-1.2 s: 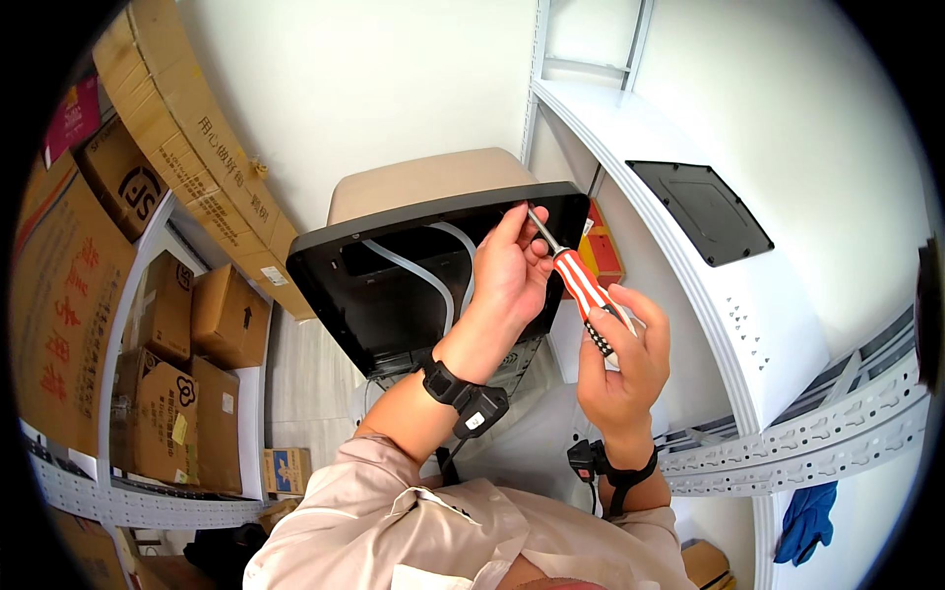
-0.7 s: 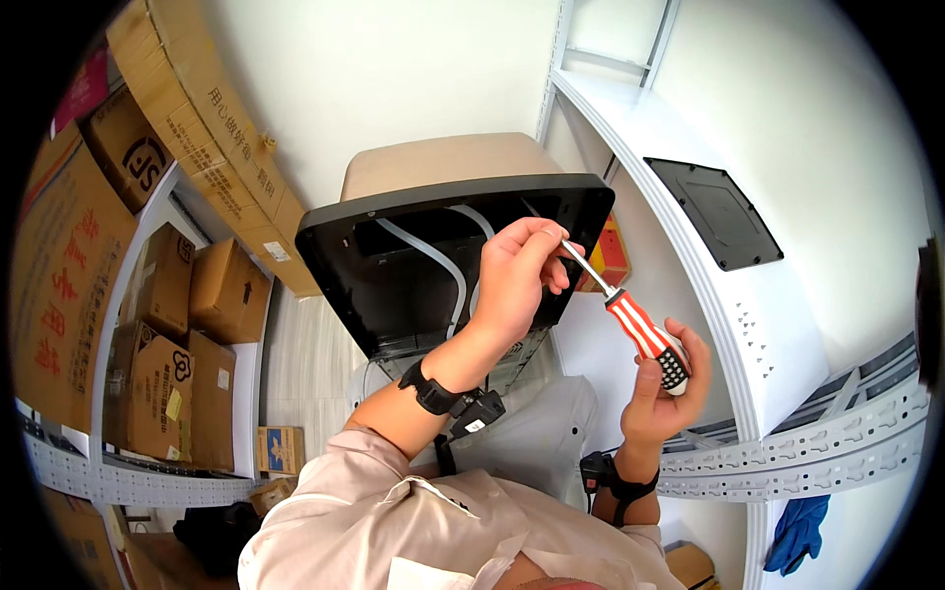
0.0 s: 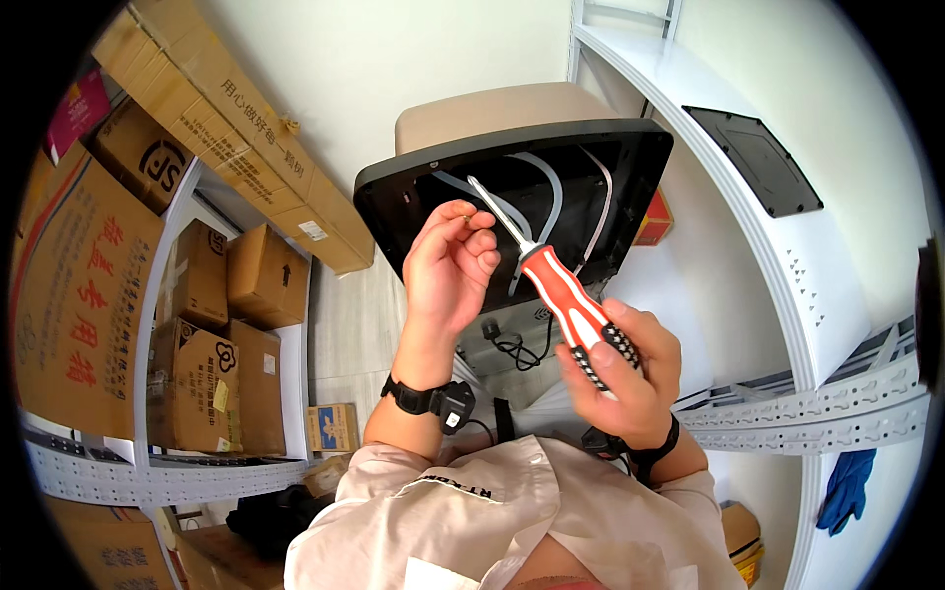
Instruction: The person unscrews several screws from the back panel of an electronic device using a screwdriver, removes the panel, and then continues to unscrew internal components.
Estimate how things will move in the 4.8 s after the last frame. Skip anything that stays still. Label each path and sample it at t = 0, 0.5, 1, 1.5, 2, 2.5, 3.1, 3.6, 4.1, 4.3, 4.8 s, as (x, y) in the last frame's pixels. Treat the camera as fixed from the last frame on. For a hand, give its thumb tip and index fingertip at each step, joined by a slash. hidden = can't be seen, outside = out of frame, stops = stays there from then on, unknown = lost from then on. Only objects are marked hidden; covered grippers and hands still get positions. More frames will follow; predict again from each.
red and white flag-patterned screwdriver: (552, 280) (482, 276) (485, 264) (492, 263) (492, 256) (484, 248) (480, 242) (481, 244) (485, 252) (474, 253) (487, 250)
left hand: (452, 217)/(465, 208) (451, 243)/(449, 248) (421, 216)/(472, 222) (457, 194)/(470, 230) (454, 189)/(465, 222) (455, 183)/(462, 219) (443, 174)/(477, 204) (438, 177)/(472, 197) (446, 183)/(480, 207) (440, 192)/(474, 206) (448, 186)/(479, 215)
right hand: (563, 347)/(591, 344) (488, 339)/(483, 343) (492, 328)/(481, 327) (501, 319)/(494, 319) (490, 315)/(500, 300) (475, 306)/(489, 287) (453, 321)/(490, 267) (491, 307)/(472, 302) (464, 347)/(529, 300) (492, 342)/(510, 338) (458, 341)/(510, 272)

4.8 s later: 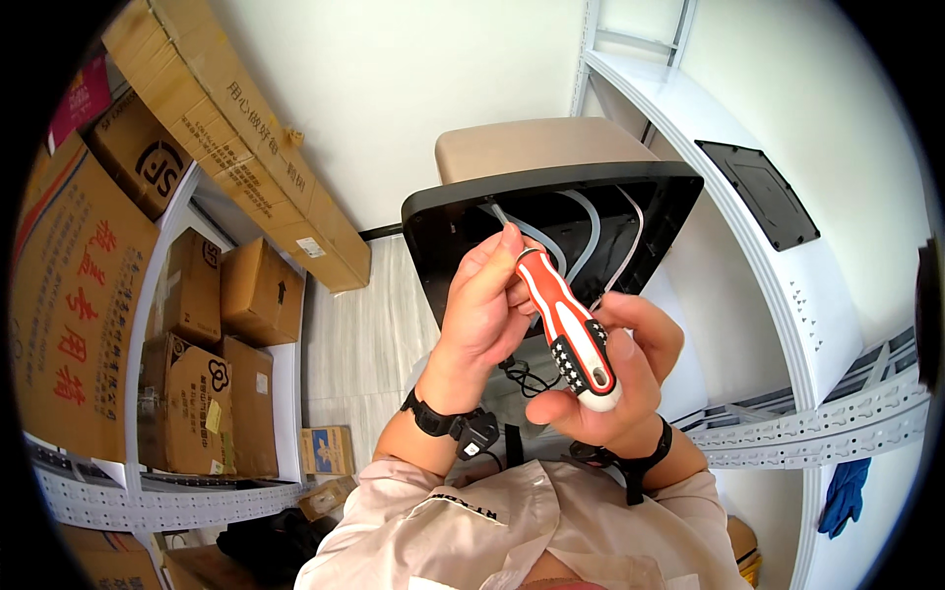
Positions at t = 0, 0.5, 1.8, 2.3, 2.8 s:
red and white flag-patterned screwdriver: (551, 298) (562, 323) (511, 325) (513, 329) (517, 319)
left hand: (498, 223)/(530, 256) (525, 267)/(527, 303) (498, 275)/(481, 301) (504, 273)/(509, 300) (512, 257)/(514, 292)
right hand: (527, 393)/(598, 331) (586, 381)/(595, 348) (508, 391)/(545, 351) (564, 365)/(526, 357) (508, 384)/(551, 343)

